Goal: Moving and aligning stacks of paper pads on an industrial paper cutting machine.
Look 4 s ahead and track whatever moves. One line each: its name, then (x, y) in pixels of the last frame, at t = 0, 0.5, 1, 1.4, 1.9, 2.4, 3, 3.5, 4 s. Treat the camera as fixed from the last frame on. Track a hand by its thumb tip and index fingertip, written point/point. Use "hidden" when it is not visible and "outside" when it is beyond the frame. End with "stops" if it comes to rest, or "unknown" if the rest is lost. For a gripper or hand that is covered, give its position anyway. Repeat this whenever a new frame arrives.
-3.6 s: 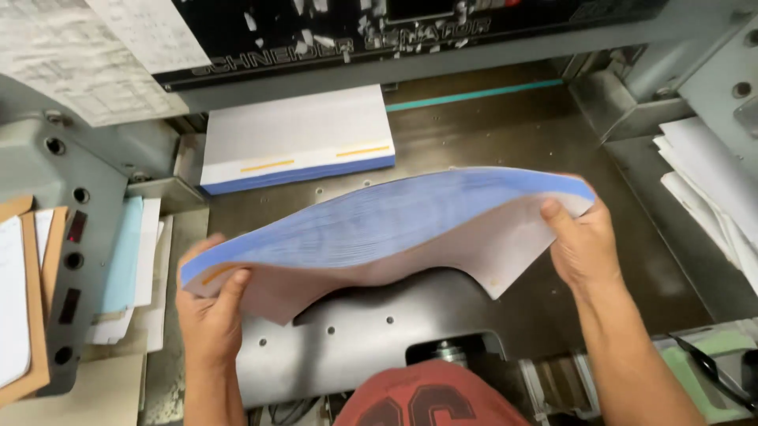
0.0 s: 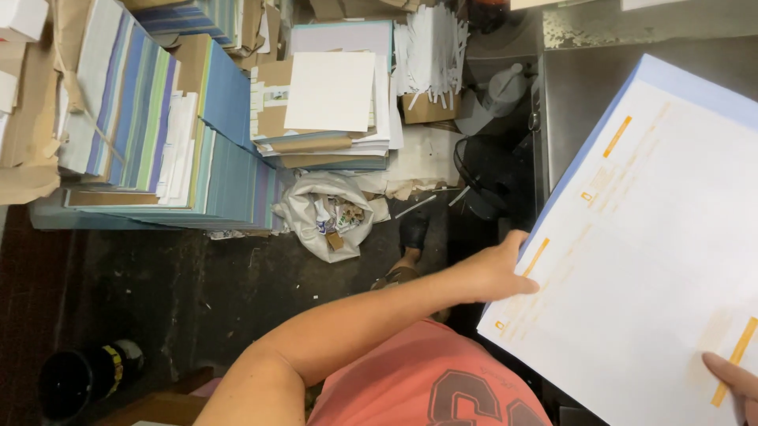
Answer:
stack of white printed sheets with blue edges and orange stripes: (646, 254) (635, 254) (610, 208) outside outside outside outside outside outside
left hand: (538, 284)/(528, 232) (564, 215)/(552, 202) (601, 107)/(588, 113) outside outside outside outside outside outside
right hand: (746, 359)/(746, 339) (698, 303)/(702, 301) (740, 175)/(732, 176) outside outside outside outside outside outside

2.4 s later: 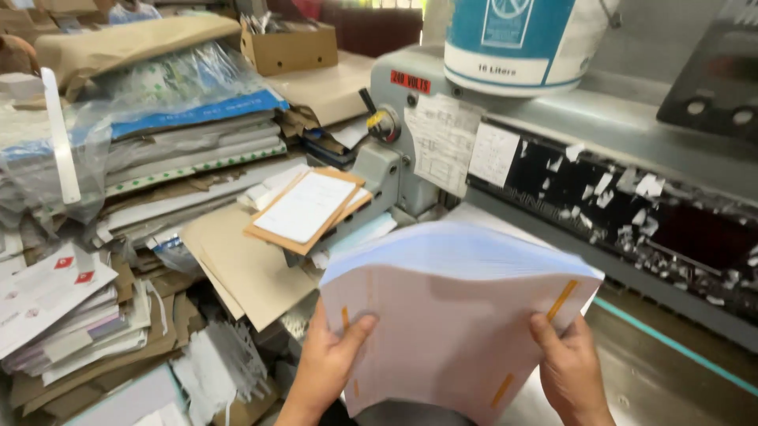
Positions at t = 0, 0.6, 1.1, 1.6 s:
stack of white printed sheets with blue edges and orange stripes: (452, 319) (460, 304) (461, 319) (462, 312)
left hand: (370, 307)/(362, 279) (379, 304)/(377, 287) (381, 313)/(373, 290) (383, 318)/(380, 298)
right hand: (538, 308)/(530, 292) (552, 309)/(537, 298) (543, 319)/(536, 303) (545, 323)/(538, 308)

